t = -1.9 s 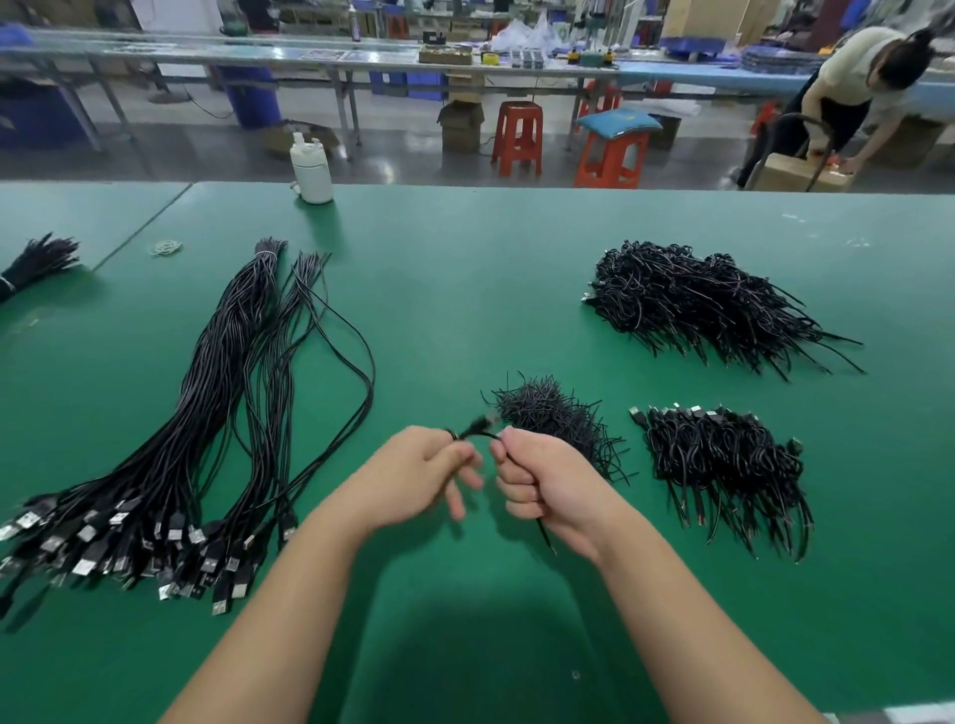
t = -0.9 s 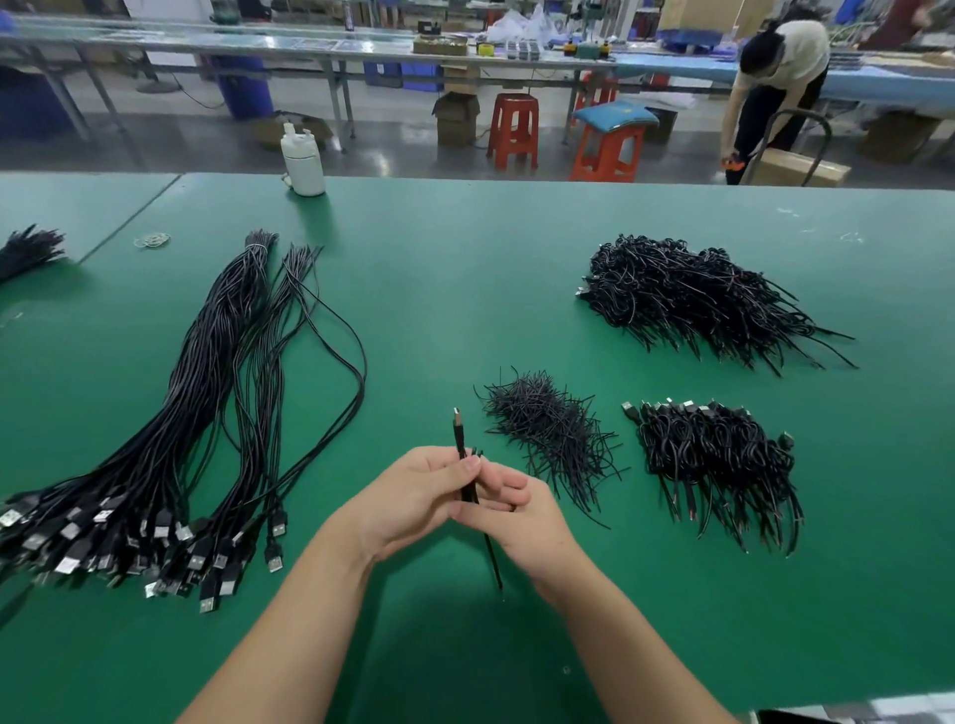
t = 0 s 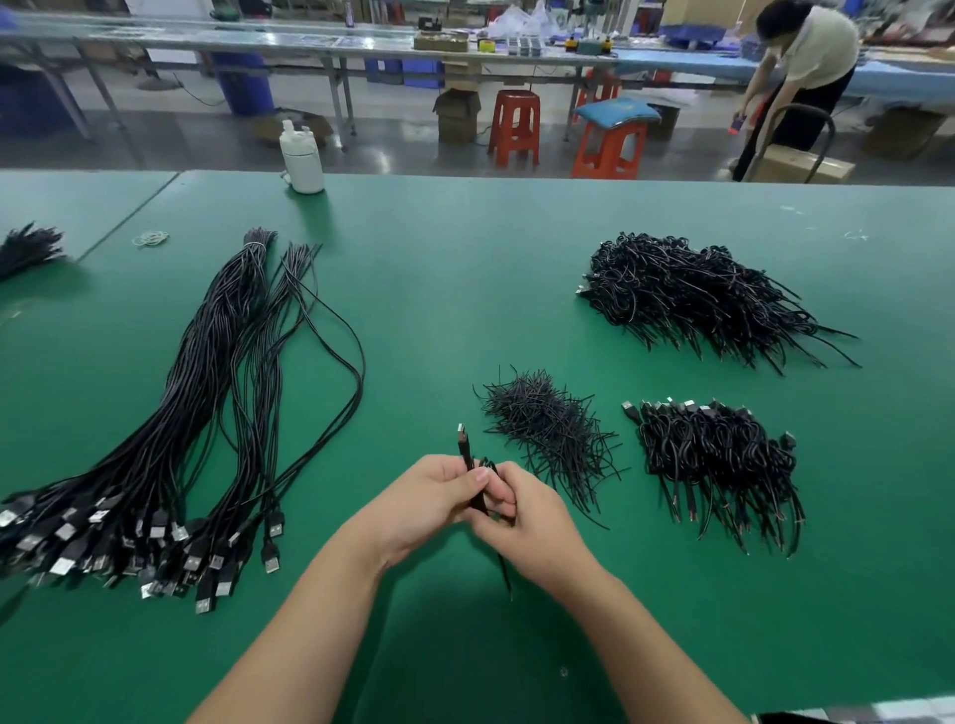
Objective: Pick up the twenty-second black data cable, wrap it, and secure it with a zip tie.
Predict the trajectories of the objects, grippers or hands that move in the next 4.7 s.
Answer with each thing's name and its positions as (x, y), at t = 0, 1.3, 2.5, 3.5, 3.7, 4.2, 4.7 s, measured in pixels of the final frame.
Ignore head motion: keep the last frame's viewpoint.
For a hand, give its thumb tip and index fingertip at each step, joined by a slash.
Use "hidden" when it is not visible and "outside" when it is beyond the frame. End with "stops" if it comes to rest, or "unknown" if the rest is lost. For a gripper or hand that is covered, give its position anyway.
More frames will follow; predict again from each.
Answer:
black USB data cable: (479, 493) (503, 463) (532, 473) (524, 485) (527, 479) (523, 495) (484, 517)
short black zip tie: hidden hidden (482, 488) (505, 499) (515, 498) (518, 496) (488, 511)
left hand: (491, 470)/(512, 495) (513, 463)/(511, 471) (460, 484)/(455, 489) (515, 503)/(520, 515) (501, 497)/(502, 499) (514, 475)/(517, 484) (492, 498)/(489, 506)
right hand: (468, 511)/(498, 505) (510, 488)/(512, 503) (535, 488)/(545, 517) (528, 501)/(516, 504) (530, 493)/(524, 519) (522, 505)/(533, 527) (488, 520)/(498, 530)

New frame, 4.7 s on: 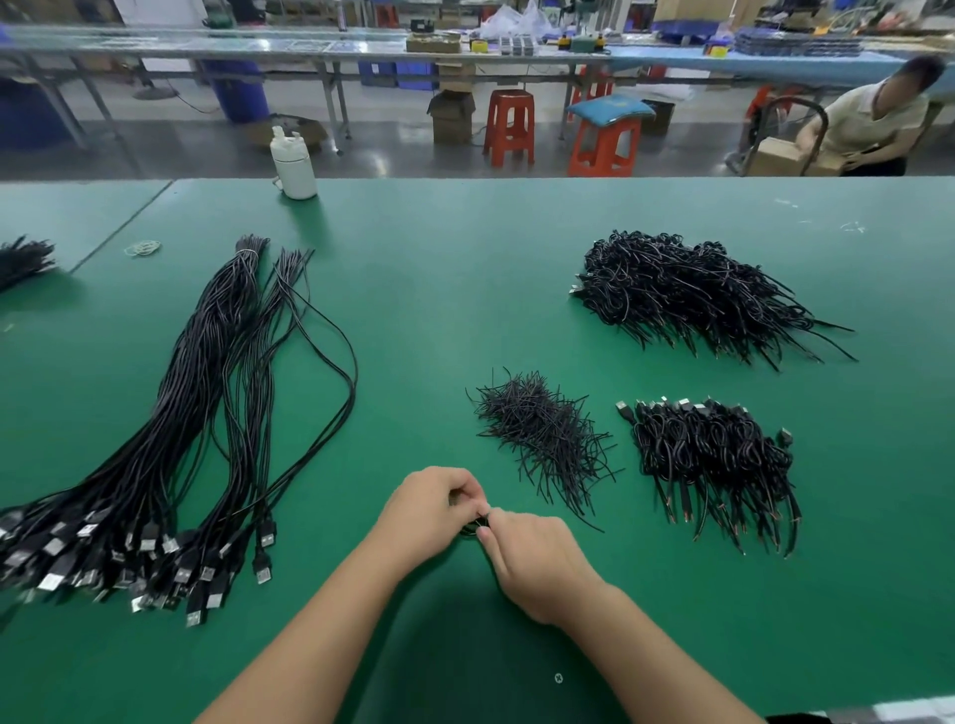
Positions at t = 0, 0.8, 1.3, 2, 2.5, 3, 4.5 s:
black USB data cable: (476, 522) (470, 497) (466, 480) (474, 478) (462, 461) (462, 465) (471, 469)
short black zip tie: (480, 517) (466, 491) (457, 474) (461, 465) (456, 458) (442, 452) (460, 458)
left hand: (484, 503)/(481, 512) (461, 488)/(470, 488) (441, 472)/(443, 471) (446, 458)/(454, 470) (442, 462)/(443, 466) (435, 458)/(436, 466) (448, 460)/(453, 464)
right hand: (480, 525)/(491, 535) (473, 514)/(483, 522) (455, 482)/(468, 476) (469, 447)/(474, 434) (468, 463)/(461, 462) (458, 467)/(444, 452) (480, 454)/(470, 447)

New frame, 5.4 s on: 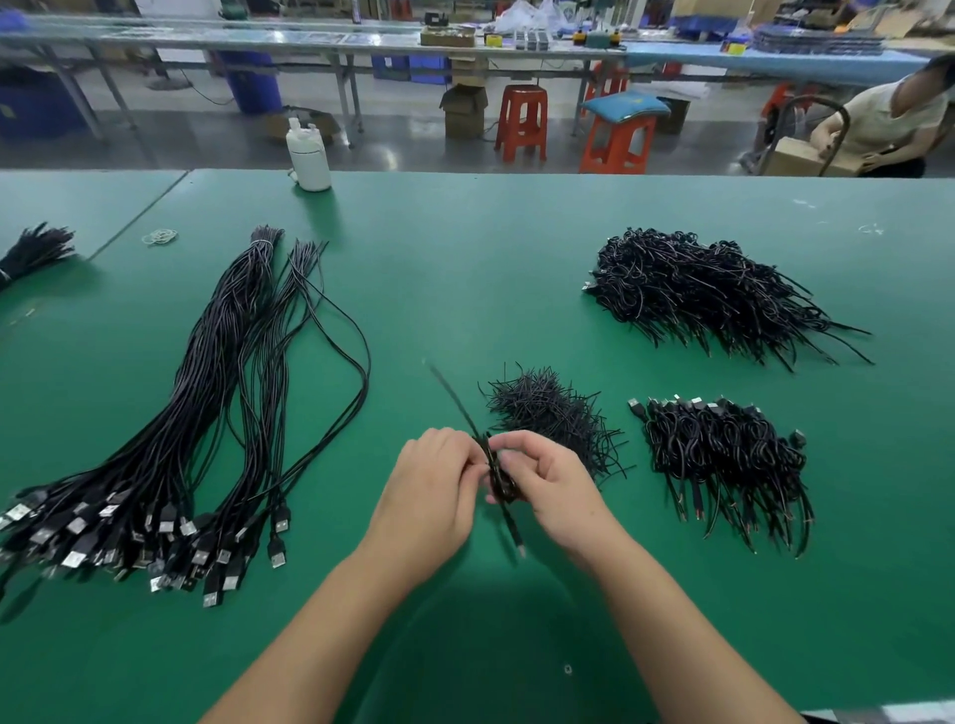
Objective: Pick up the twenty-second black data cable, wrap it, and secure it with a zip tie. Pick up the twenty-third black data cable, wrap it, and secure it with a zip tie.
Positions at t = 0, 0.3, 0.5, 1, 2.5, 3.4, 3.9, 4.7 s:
black USB data cable: (500, 478) (482, 471) (479, 473) (486, 447) hidden hidden hidden hidden
left hand: (477, 466)/(477, 471) (468, 453)/(471, 464) (468, 453)/(471, 463) (470, 449)/(471, 459) (377, 488)/(382, 480) (283, 476)/(272, 472) (293, 456)/(283, 462) (378, 436)/(376, 450)
right hand: (499, 455)/(486, 448) (486, 477)/(496, 448) (489, 479)/(480, 445) (488, 456)/(474, 475) (543, 437)/(547, 442) (483, 490)/(485, 483) (482, 489)/(484, 483) (482, 488)/(484, 464)

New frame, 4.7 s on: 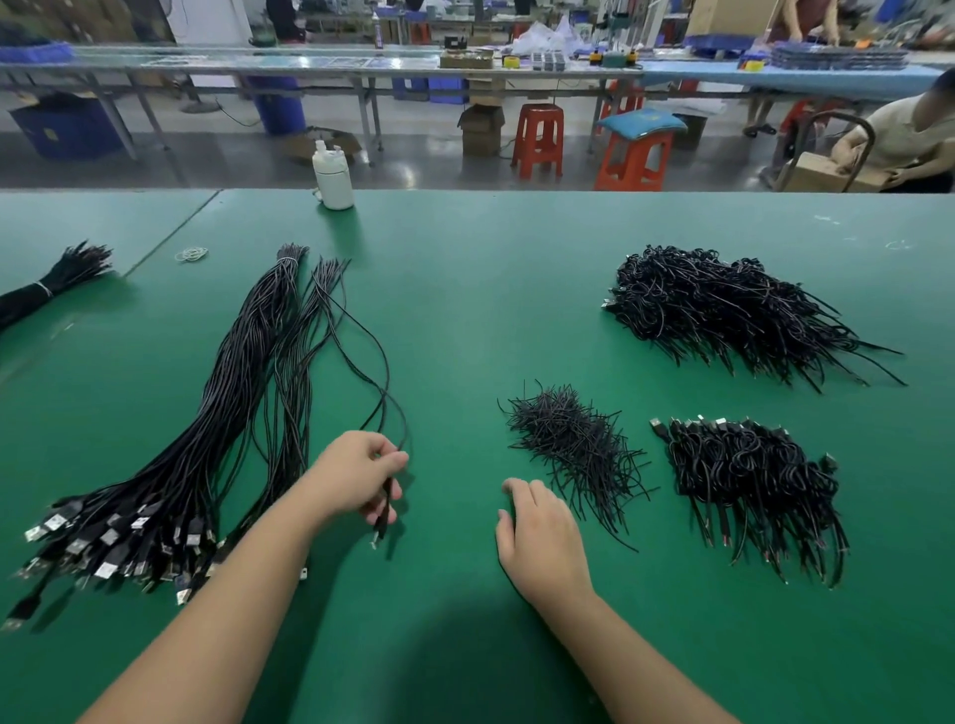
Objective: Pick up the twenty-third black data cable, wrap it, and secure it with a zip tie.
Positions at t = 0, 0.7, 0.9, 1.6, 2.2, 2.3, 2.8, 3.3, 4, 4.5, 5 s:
black USB data cable: (400, 418) (454, 478) (467, 479) (465, 481) (459, 472) (449, 469) (484, 478) (475, 488) (474, 475) (491, 494) (485, 503)
left hand: (400, 453)/(398, 467) (455, 457)/(474, 448) (469, 459)/(489, 464) (429, 422)/(465, 416) (450, 443)/(479, 444) (423, 427)/(461, 420) (464, 505)/(471, 540) (451, 426)/(479, 455) (471, 436)/(504, 451) (504, 456)/(525, 485) (500, 468)/(519, 501)
right hand: (502, 508)/(505, 483) (499, 503)/(504, 520) (497, 508)/(503, 524) (501, 519)/(498, 559) (477, 461)/(474, 496) (468, 476)/(468, 513) (506, 465)/(506, 494) (499, 475)/(506, 507) (476, 498)/(480, 526) (470, 514)/(475, 471) (465, 521)/(482, 500)

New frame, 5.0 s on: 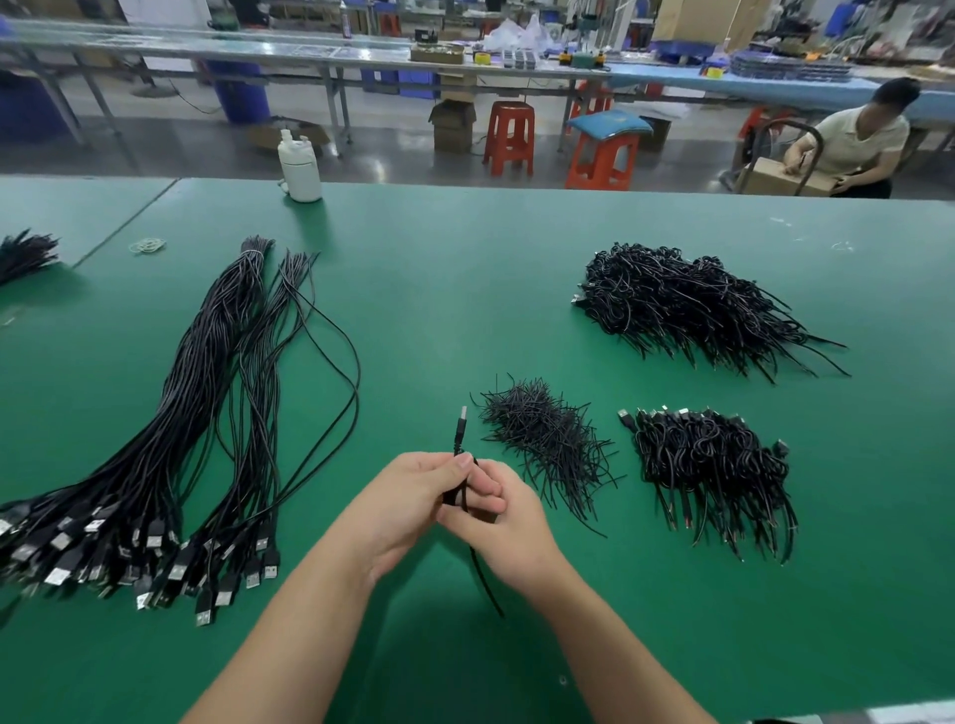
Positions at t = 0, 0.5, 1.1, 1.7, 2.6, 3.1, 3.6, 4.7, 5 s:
black USB data cable: (458, 494) (468, 475) (504, 467) (564, 483) (478, 487) (494, 481) (490, 480) (456, 537) (452, 539)
short black zip tie: hidden hidden hidden (522, 469) (459, 484) (484, 487) (480, 494) (460, 529) (458, 533)
left hand: (472, 458)/(491, 490) (491, 479)/(490, 480) (513, 453)/(505, 474) (521, 501)/(517, 477) (453, 473)/(446, 474) (477, 484)/(484, 489) (469, 490)/(467, 497) (457, 520)/(459, 527) (458, 524)/(447, 521)
right hand: (438, 512)/(454, 491) (478, 493)/(468, 491) (502, 492)/(494, 506) (556, 502)/(559, 529) (481, 504)/(489, 530) (490, 499)/(495, 521) (490, 498)/(494, 523) (458, 546)/(473, 564) (459, 544)/(467, 557)

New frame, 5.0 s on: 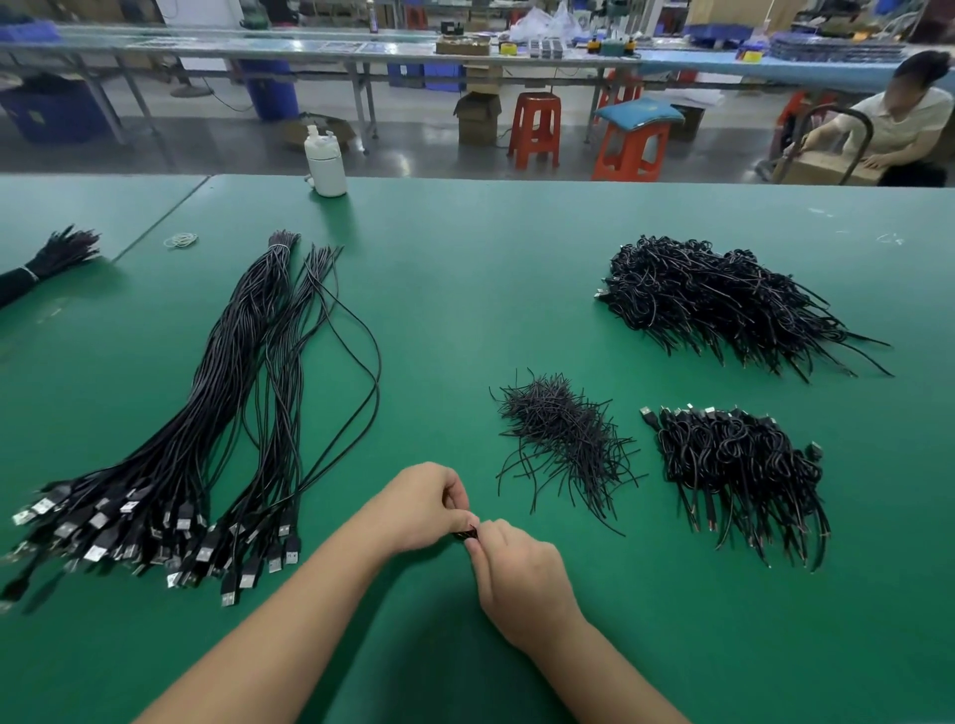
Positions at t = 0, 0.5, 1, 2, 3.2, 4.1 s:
black USB data cable: (469, 533) (467, 538) (477, 520) (500, 479) (510, 458) (516, 467)
short black zip tie: (475, 527) (479, 519) (482, 503) (490, 467) (489, 451) (498, 461)
left hand: (475, 518)/(463, 515) (480, 525)/(475, 534) (450, 515)/(457, 529) (482, 469)/(486, 471) (483, 456)/(482, 461) (492, 468)/(491, 472)
right hand: (475, 538)/(483, 551) (474, 537)/(483, 551) (481, 545)/(491, 565) (495, 447)/(511, 438) (503, 470)/(495, 451) (504, 485)/(491, 462)

